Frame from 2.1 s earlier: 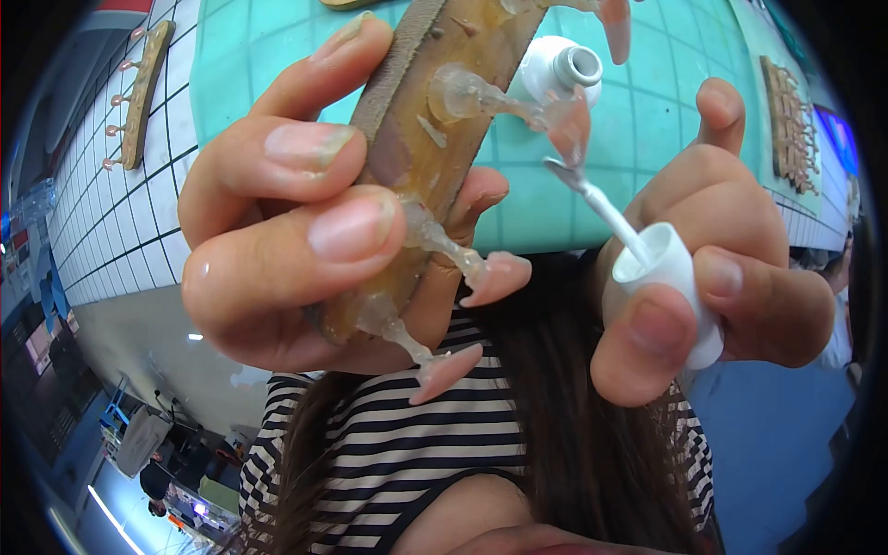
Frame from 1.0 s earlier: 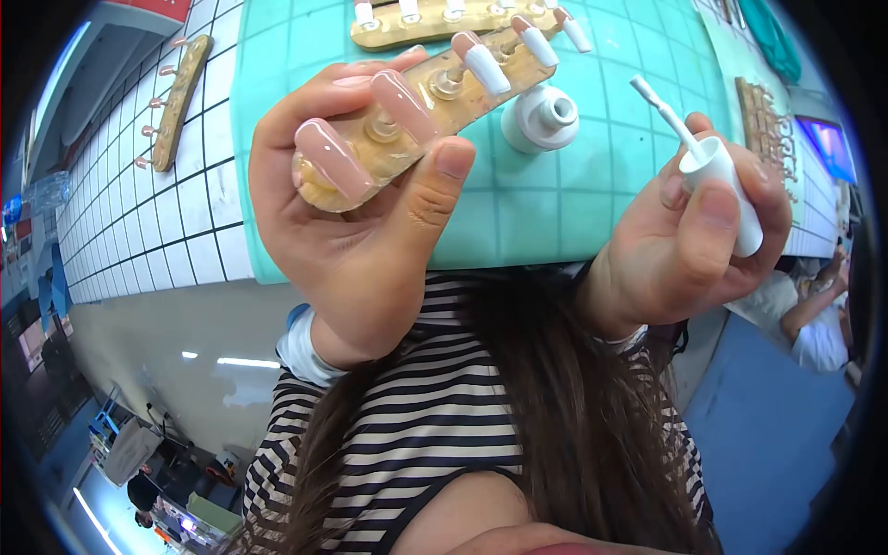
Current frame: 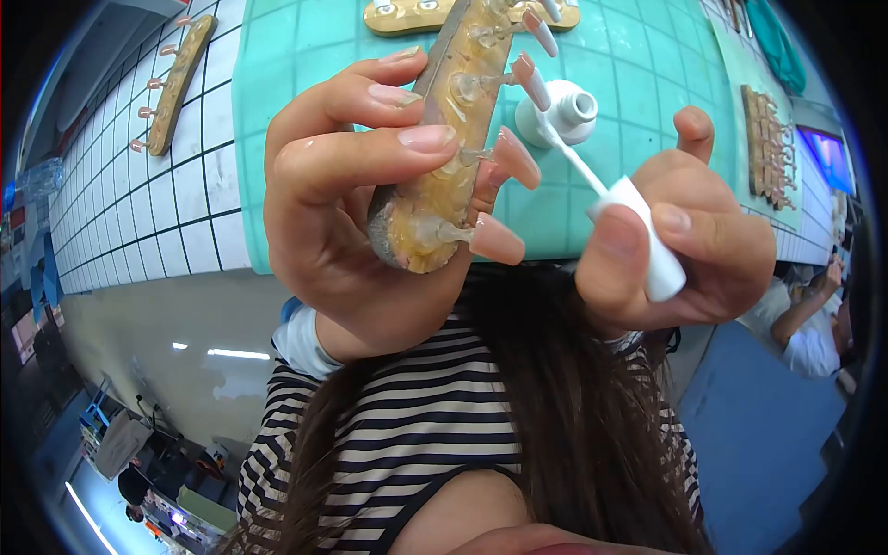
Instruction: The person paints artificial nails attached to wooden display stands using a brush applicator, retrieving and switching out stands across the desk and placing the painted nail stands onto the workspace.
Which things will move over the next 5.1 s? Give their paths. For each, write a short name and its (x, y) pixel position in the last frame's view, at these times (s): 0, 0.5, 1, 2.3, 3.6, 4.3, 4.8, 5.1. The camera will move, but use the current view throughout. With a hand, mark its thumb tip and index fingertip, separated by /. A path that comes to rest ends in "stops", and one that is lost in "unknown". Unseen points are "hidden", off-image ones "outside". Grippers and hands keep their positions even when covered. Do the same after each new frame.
wooden nail display stand: (452, 111) (457, 111) (456, 120) (428, 94) (481, 48) (466, 44) (472, 46) (506, 55)
white nail polish brush cap: (635, 233) (657, 224) (659, 225) (620, 116) (642, 196) (637, 212) (631, 238) (676, 201)
left hand: (514, 184)/(435, 141) (508, 188)/(440, 149) (505, 185)/(435, 153) (473, 161)/(358, 115) (502, 160)/(354, 47) (467, 150)/(358, 71) (487, 167)/(338, 97) (522, 155)/(330, 60)
right hand: (589, 209)/(677, 212) (630, 230)/(700, 214) (621, 235)/(698, 214) (575, 101)/(602, 82) (666, 205)/(699, 185) (648, 220)/(686, 203) (625, 258)/(657, 214) (731, 235)/(719, 204)

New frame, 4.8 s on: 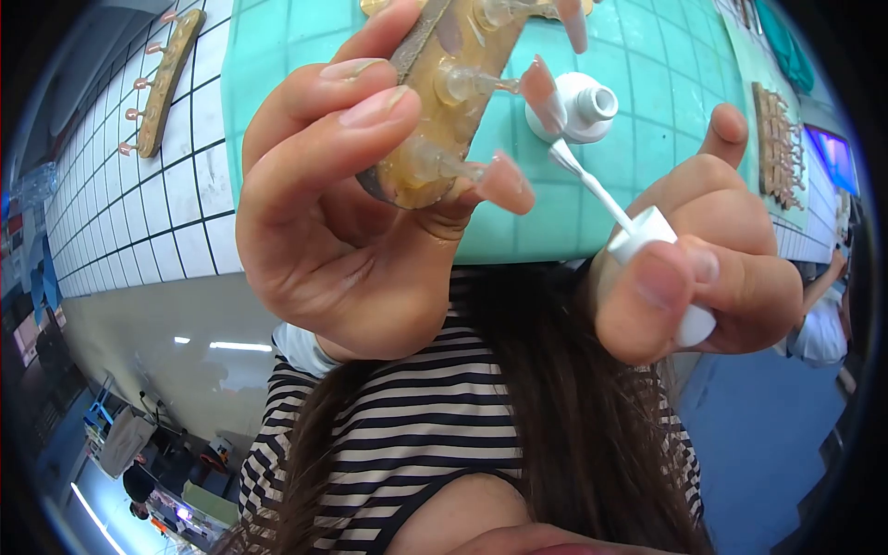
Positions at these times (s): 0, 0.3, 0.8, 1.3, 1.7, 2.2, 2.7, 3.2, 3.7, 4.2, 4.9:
wooden nail display stand: (479, 31) (509, 40) (501, 39) (501, 39) (496, 36) (465, 40) (505, 54) (501, 58) stops
white nail polish brush cap: (655, 258) (701, 214) (672, 238) (677, 281) (642, 275) (641, 304) (692, 289) (671, 301) (696, 272) (702, 258) (671, 256)
left hand: (495, 171)/(312, 97) (537, 160)/(298, 52) (521, 149)/(337, 49) (531, 153)/(342, 68) (499, 173)/(331, 109) (492, 189)/(325, 135) (462, 164)/(352, 123) (450, 182)/(294, 126) (509, 179)/(351, 113) (485, 189)/(323, 148) (528, 182)/(383, 127)
right hand: (648, 281)/(685, 232) (757, 257)/(745, 219) (697, 280)/(730, 247) (717, 346)/(735, 277) (674, 345)/(691, 290) (648, 359)/(679, 320) (735, 356)/(738, 300) (719, 355)/(729, 315) (739, 331)/(745, 276) (750, 284)/(738, 273) (718, 249)/(707, 240)

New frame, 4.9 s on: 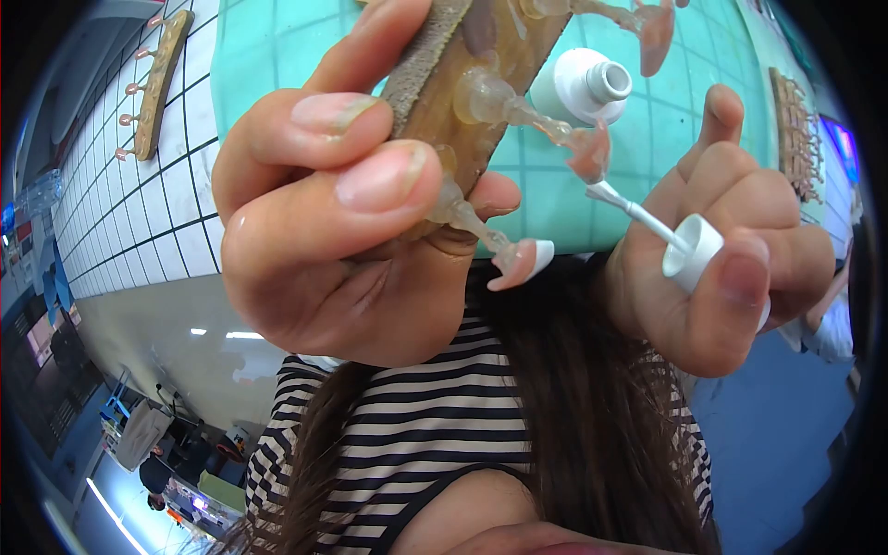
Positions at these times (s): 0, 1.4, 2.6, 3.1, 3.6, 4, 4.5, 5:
wooden nail display stand: (502, 31) outside outside stops
wooden nail display stand with red stain: (160, 85) (160, 85) (84, 146) (289, 116) (330, 206) (343, 203) (355, 210) (347, 208)
white nail polish brush cap: (703, 264) (654, 381) (809, 233) (772, 263) (649, 304) (612, 333) (645, 341) (640, 304)
left hand: (540, 174)/(330, 119) (200, 62)/(119, 60) unknown
right hand: (755, 259)/(744, 248) (740, 319)/(701, 371) unknown

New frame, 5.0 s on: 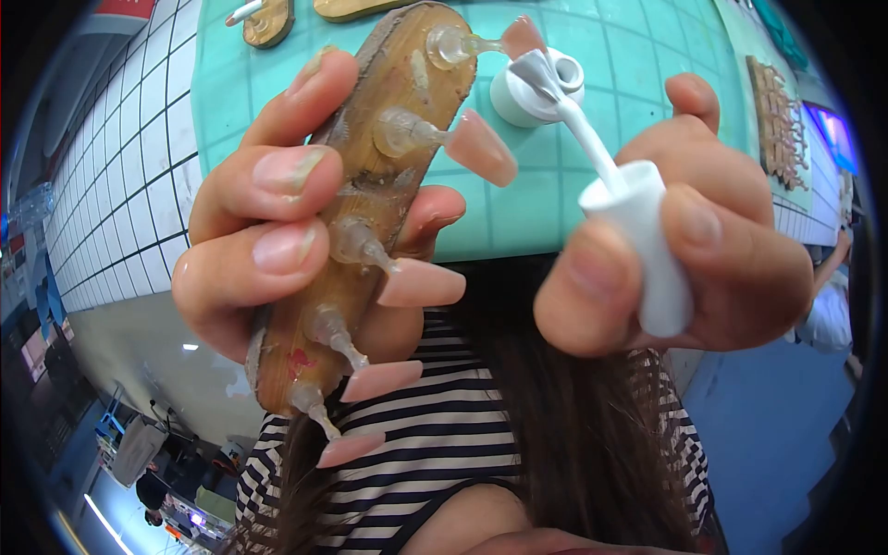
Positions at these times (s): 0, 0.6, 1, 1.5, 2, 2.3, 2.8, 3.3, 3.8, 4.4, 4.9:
wooden nail display stand with red stain: (366, 203) (395, 194) (386, 196) (375, 202) (377, 198) (311, 153) (301, 133) (293, 138) (277, 137) (278, 119) (295, 107)
white nail polish brush cap: (638, 239) (697, 191) (701, 219) (701, 246) (717, 276) (748, 267) (740, 300) (755, 302) (793, 258) (705, 116) (755, 155)
left hand: (492, 156)/(232, 141) (547, 213)/(374, 140) (491, 262)/(330, 223) (356, 301)/(313, 325) (447, 246)/(307, 207) (420, 189)/(216, 130) (402, 164)/(238, 109) (372, 178)/(222, 124) (344, 167)/(204, 96) (275, 164)/(163, 92) (309, 151)/(196, 73)
right hand: (581, 236)/(711, 209) (740, 240)/(752, 145) (726, 240)/(759, 146) (699, 310)/(747, 211) (704, 310)/(751, 252) (725, 248)/(786, 221) (769, 262)/(753, 262) (789, 277)/(776, 264) (758, 236)/(815, 224) (658, 90)/(699, 70) (743, 130)/(755, 94)

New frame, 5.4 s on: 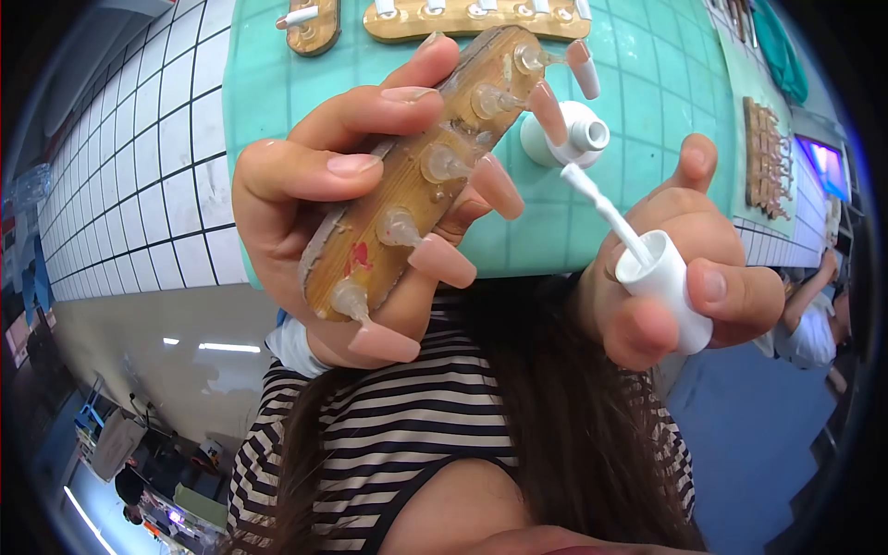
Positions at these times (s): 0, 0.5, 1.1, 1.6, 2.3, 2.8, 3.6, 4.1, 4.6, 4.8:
wooden nail display stand with red stain: (423, 173) (435, 174) (451, 172) (456, 168) (460, 169) (454, 178) (442, 178) (437, 186) (443, 178) (443, 175)
white nail polish brush cap: (663, 286) (657, 273) (640, 266) (686, 257) (678, 224) (663, 244) (607, 279) (611, 302) (678, 284) (665, 278)
left hand: (488, 252)/(360, 176) (471, 213)/(385, 172) (481, 251)/(400, 190) (494, 193)/(397, 168) (472, 211)/(384, 120) (451, 170)/(362, 101) (382, 216)/(367, 147) (385, 206)/(334, 157) (455, 211)/(369, 197) (450, 240)/(373, 187)
right hand: (647, 342)/(708, 269) (640, 267)/(676, 243) (630, 245)/(688, 237) (714, 276)/(728, 250) (713, 240)/(725, 204) (666, 278)/(696, 221) (610, 321)/(660, 265) (602, 324)/(653, 300) (675, 379)/(750, 316) (625, 336)/(713, 268)

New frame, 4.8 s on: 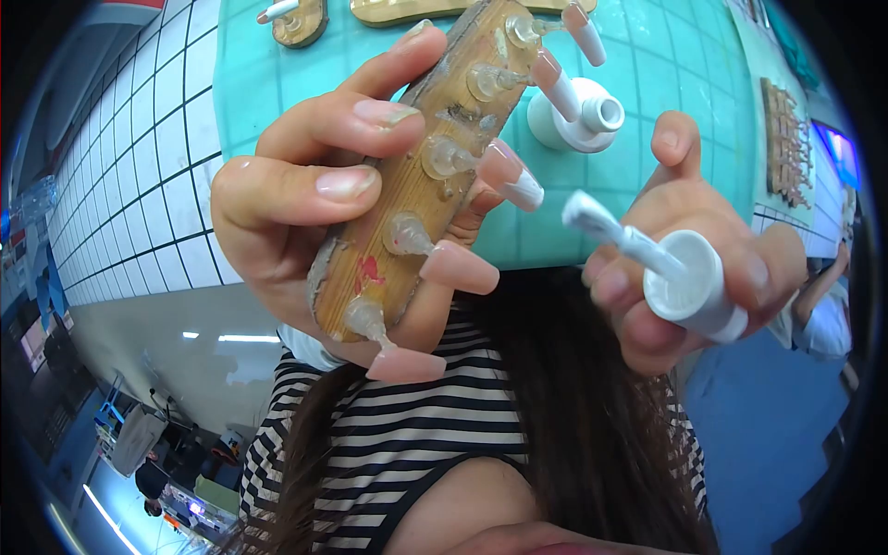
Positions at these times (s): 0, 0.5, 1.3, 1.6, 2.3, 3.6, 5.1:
wooden nail display stand with red stain: (429, 166) (455, 182) (445, 195) (441, 195) (441, 194) (342, 124) (423, 84)
white nail polish brush cap: (694, 286) (675, 258) (635, 286) (644, 295) (650, 314) (728, 163) (616, 288)
left hand: (445, 240)/(339, 189) (413, 226)/(316, 196) (296, 238)/(358, 57) (290, 248)/(349, 59) (297, 256)/(337, 60) (279, 216)/(195, 79) (429, 195)/(250, 155)
right hand: (645, 349)/(750, 278) (661, 333)/(727, 238) (612, 347)/(678, 283) (619, 341)/(695, 299) (623, 339)/(679, 301) (680, 106)/(701, 95) (622, 331)/(714, 307)

